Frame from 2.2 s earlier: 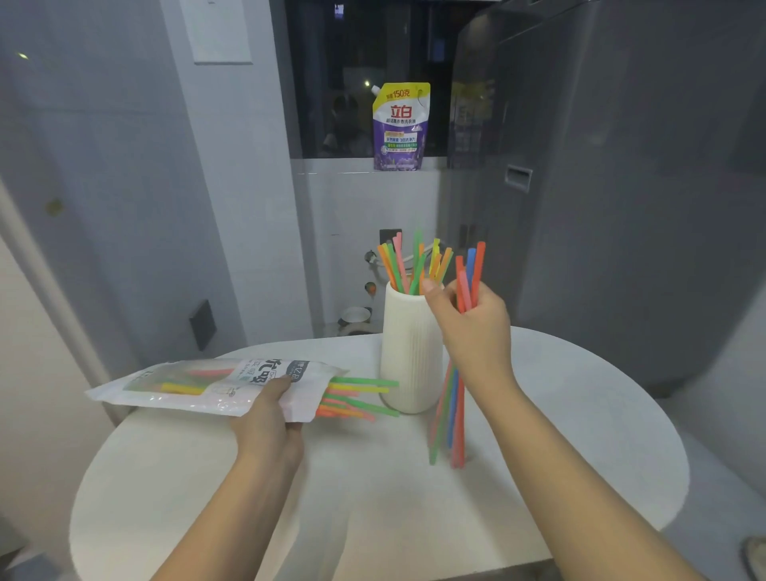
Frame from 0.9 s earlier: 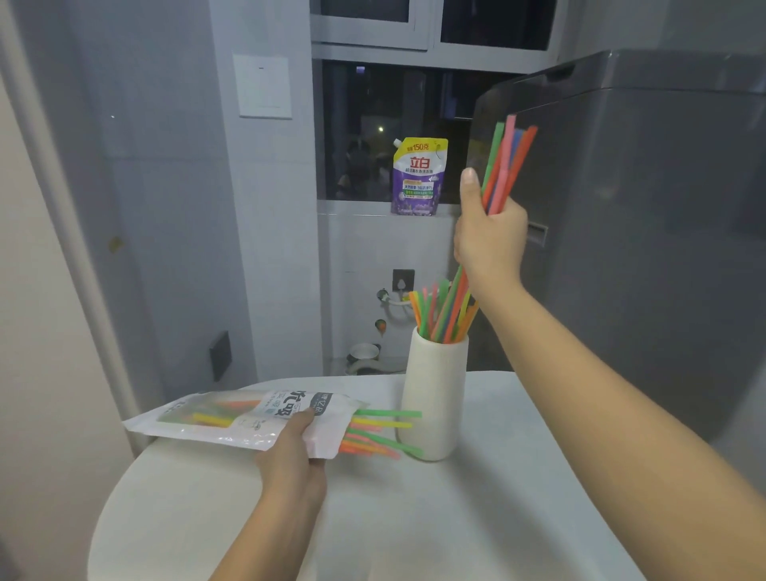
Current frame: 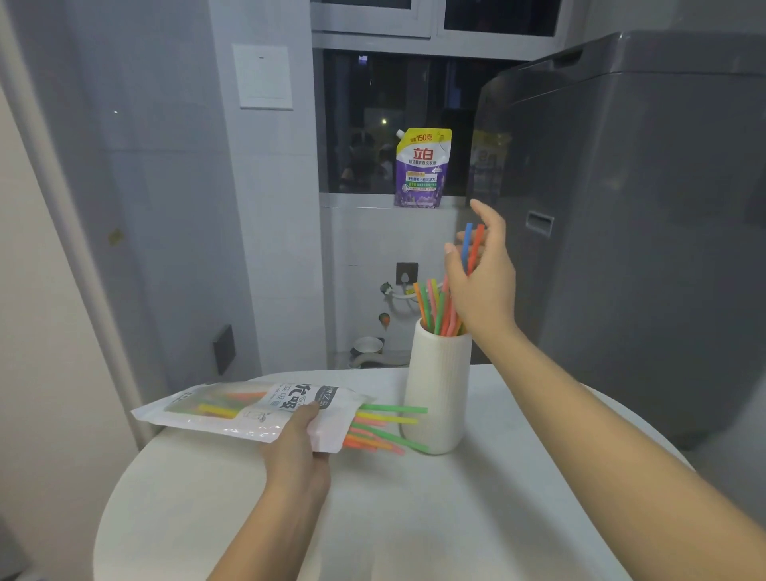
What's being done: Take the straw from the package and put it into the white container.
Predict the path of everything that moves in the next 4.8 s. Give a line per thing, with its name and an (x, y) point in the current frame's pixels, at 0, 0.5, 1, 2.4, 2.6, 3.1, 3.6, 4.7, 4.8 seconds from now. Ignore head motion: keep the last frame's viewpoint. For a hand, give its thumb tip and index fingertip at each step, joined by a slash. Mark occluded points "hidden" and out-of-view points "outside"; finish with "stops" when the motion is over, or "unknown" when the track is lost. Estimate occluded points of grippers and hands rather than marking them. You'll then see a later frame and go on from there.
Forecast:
white plastic straw package: (254, 412) (257, 411) (257, 411) (230, 411) (221, 411) (265, 412) (249, 417) (258, 416) (260, 416)
bunch of red, blue and green straws: (461, 294) (454, 310) (440, 316) hidden hidden hidden hidden hidden hidden
bunch of green, orange, pink and blue straws: hidden hidden hidden (368, 416) (374, 411) (394, 425) (479, 379) (537, 341) (523, 341)
left hand: (320, 403)/(306, 394) (321, 404)/(310, 394) (322, 404)/(309, 393) (307, 401)/(291, 392) (300, 397)/(282, 389) (334, 406)/(323, 395) (319, 406)/(308, 400) (328, 410)/(310, 401) (328, 411)/(310, 399)
right hand: (449, 240)/(474, 201) (454, 261)/(462, 238) (429, 293)/(425, 268) (413, 410)/(404, 411) (426, 386)/(411, 400) (388, 394)/(395, 377) (491, 335)/(461, 373) (529, 272)/(533, 315) (507, 277)/(506, 312)

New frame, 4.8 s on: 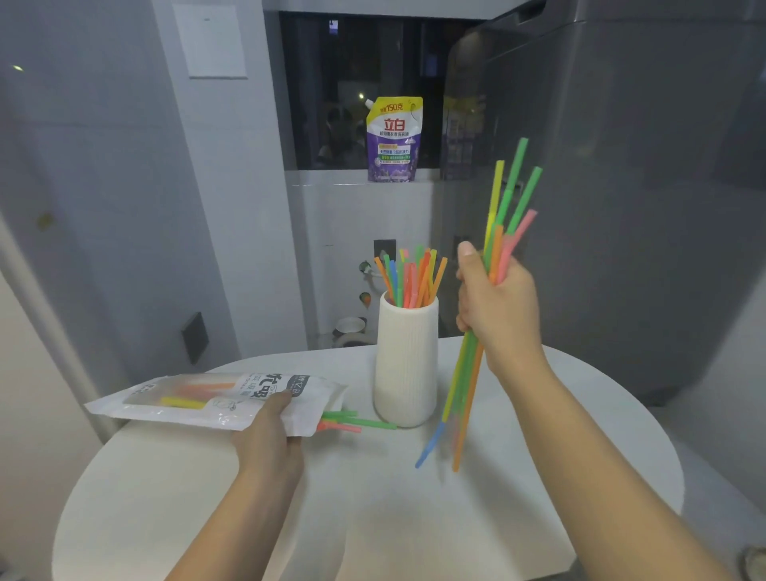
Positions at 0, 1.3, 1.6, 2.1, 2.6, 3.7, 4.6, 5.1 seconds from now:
bunch of green, orange, pink and blue straws: (482, 307) (426, 381) (447, 362) (434, 368) (495, 171) (440, 188) (423, 211) (426, 230)
right hand: (464, 241)/(464, 278) (399, 356)/(411, 372) (424, 321)/(420, 344) (416, 333)/(423, 367) (469, 126)/(469, 172) (403, 158)/(412, 182) (388, 213)/(390, 235) (405, 179)/(405, 202)

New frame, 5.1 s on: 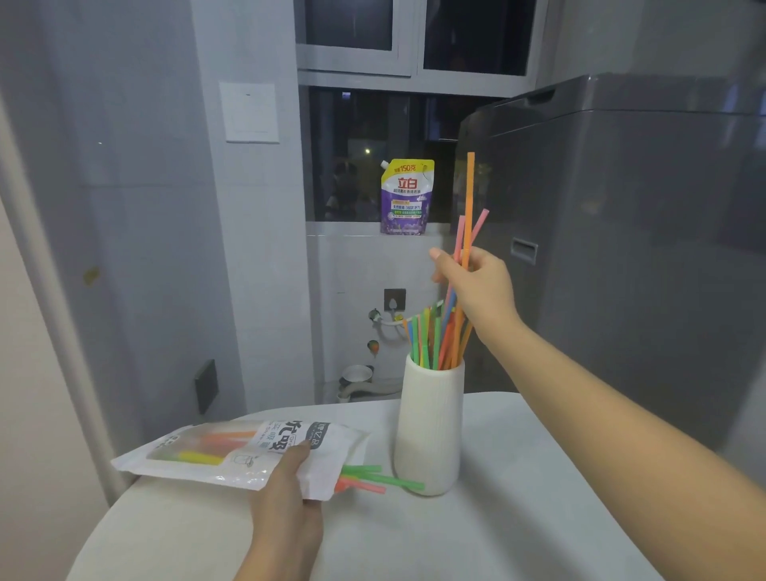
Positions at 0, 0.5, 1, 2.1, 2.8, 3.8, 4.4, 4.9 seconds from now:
white plastic straw package: (243, 455) (242, 454) (245, 452) (245, 451) (252, 450) (246, 383) (229, 451) (208, 460)
bunch of green, orange, pink and blue straws: (457, 294) (455, 303) (466, 287) (455, 334) (434, 350) hidden hidden hidden
bunch of red, green and orange straws: hidden hidden hidden hidden hidden (388, 503) (369, 472) (360, 458)
left hand: (314, 439)/(299, 427) (316, 440)/(301, 426) (319, 440)/(311, 424) (314, 440)/(304, 425) (319, 439)/(312, 423) (352, 425)/(308, 393) (314, 443)/(282, 428) (298, 450)/(264, 441)
right hand: (437, 245)/(437, 267) (435, 267)/(421, 292) (449, 250)/(433, 289) (445, 256)/(453, 242) (432, 323)/(420, 302) (387, 464)/(376, 494) (396, 444)/(404, 479) (420, 420)/(404, 443)

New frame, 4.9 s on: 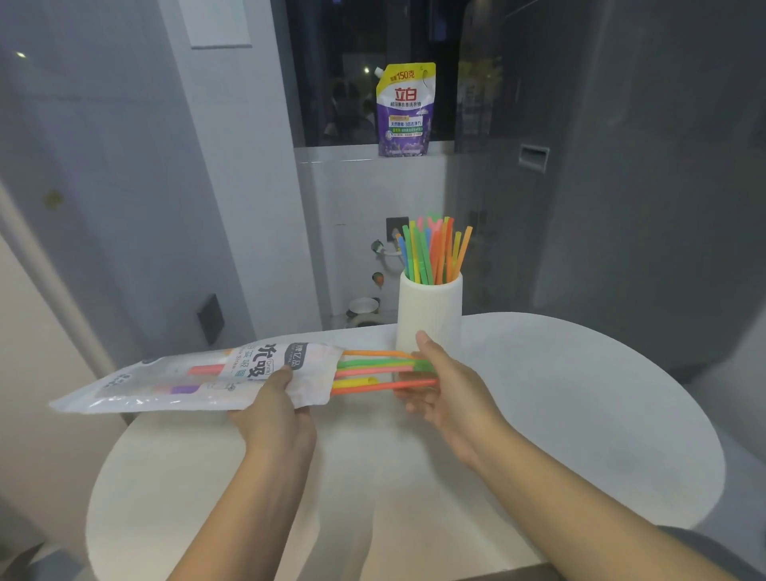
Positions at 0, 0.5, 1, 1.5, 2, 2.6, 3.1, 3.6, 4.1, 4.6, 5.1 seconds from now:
white plastic straw package: (206, 380) (247, 378) (242, 386) (236, 385) (235, 385) (231, 384) (232, 380) (236, 379) (237, 380) (238, 378) (206, 346)
bunch of red, green and orange straws: (353, 373) (381, 372) (465, 315) (499, 322) (476, 354) (532, 117) (462, 207) (448, 216) (431, 260) (429, 259) hidden
left hand: (293, 368)/(262, 362) (321, 368)/(303, 358) (316, 370)/(312, 359) (317, 377)/(302, 369) (311, 376)/(297, 367) (307, 373)/(295, 363) (305, 370)/(296, 361) (310, 370)/(299, 359) (311, 371)/(301, 359) (311, 368)/(304, 358) (296, 347)/(268, 333)
right hand: (413, 334)/(398, 357) (399, 338)/(381, 338) (519, 245)/(494, 285) (493, 236)/(498, 284) (451, 306)/(469, 343) (512, 28)/(493, 102) (447, 153)/(440, 195) (427, 141)/(496, 67) (429, 209)/(421, 210) (429, 245)/(417, 223) (387, 382)/(386, 406)

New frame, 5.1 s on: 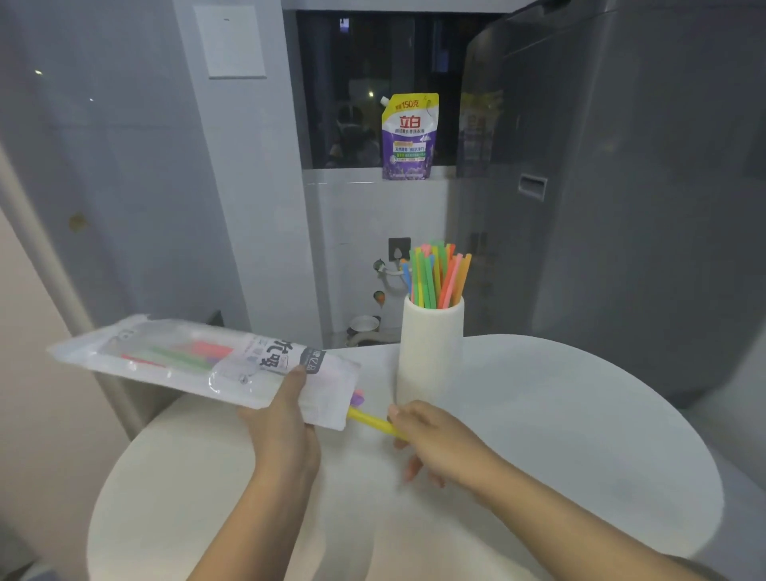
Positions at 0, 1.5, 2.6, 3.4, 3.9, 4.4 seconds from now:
white plastic straw package: (215, 364) (254, 401) (246, 401) (241, 398) (318, 402) (321, 414)
bunch of wide yellow, purple and pink straws: (357, 410) (393, 388) (431, 399) (537, 218) (517, 215) (525, 222)
left hand: (302, 367)/(274, 352) (322, 387)/(318, 372) (311, 388)/(300, 378) (312, 384)/(302, 371) (358, 402)/(347, 401) (351, 403)/(302, 401)
right hand: (391, 403)/(389, 428) (399, 355)/(381, 354) (412, 387)/(412, 392) (499, 196)/(504, 233) (490, 191)/(483, 218) (496, 202)/(487, 228)

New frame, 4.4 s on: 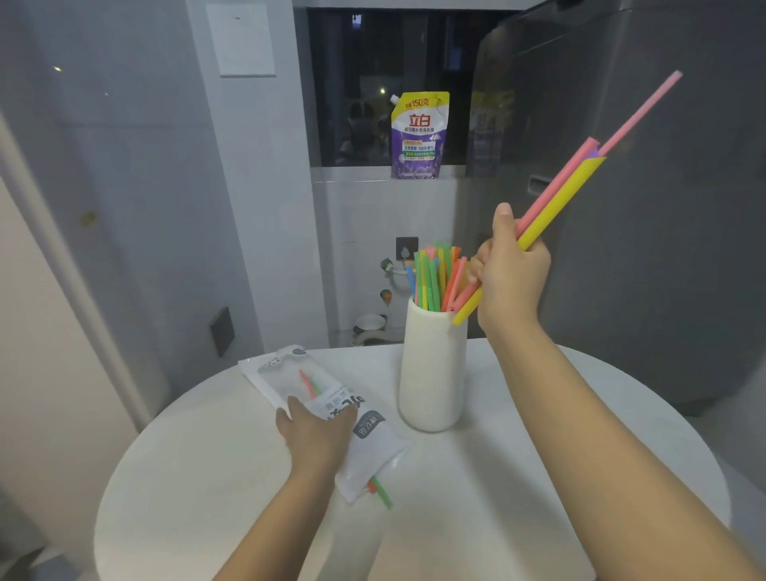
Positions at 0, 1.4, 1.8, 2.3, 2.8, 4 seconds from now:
bunch of wide yellow, purple and pink straws: (531, 226) (465, 230) (459, 236) (462, 250) (459, 268) (453, 285)
left hand: (353, 403)/(305, 399) (458, 309)/(438, 269) (459, 301)/(440, 268) (431, 226)/(429, 191) (446, 238)/(450, 222) (443, 256)/(460, 247)
right hand: (502, 206)/(492, 232) (436, 232)/(443, 252) (436, 226)/(434, 230) (456, 210)/(466, 192) (451, 240)/(458, 223) (455, 265)/(457, 254)

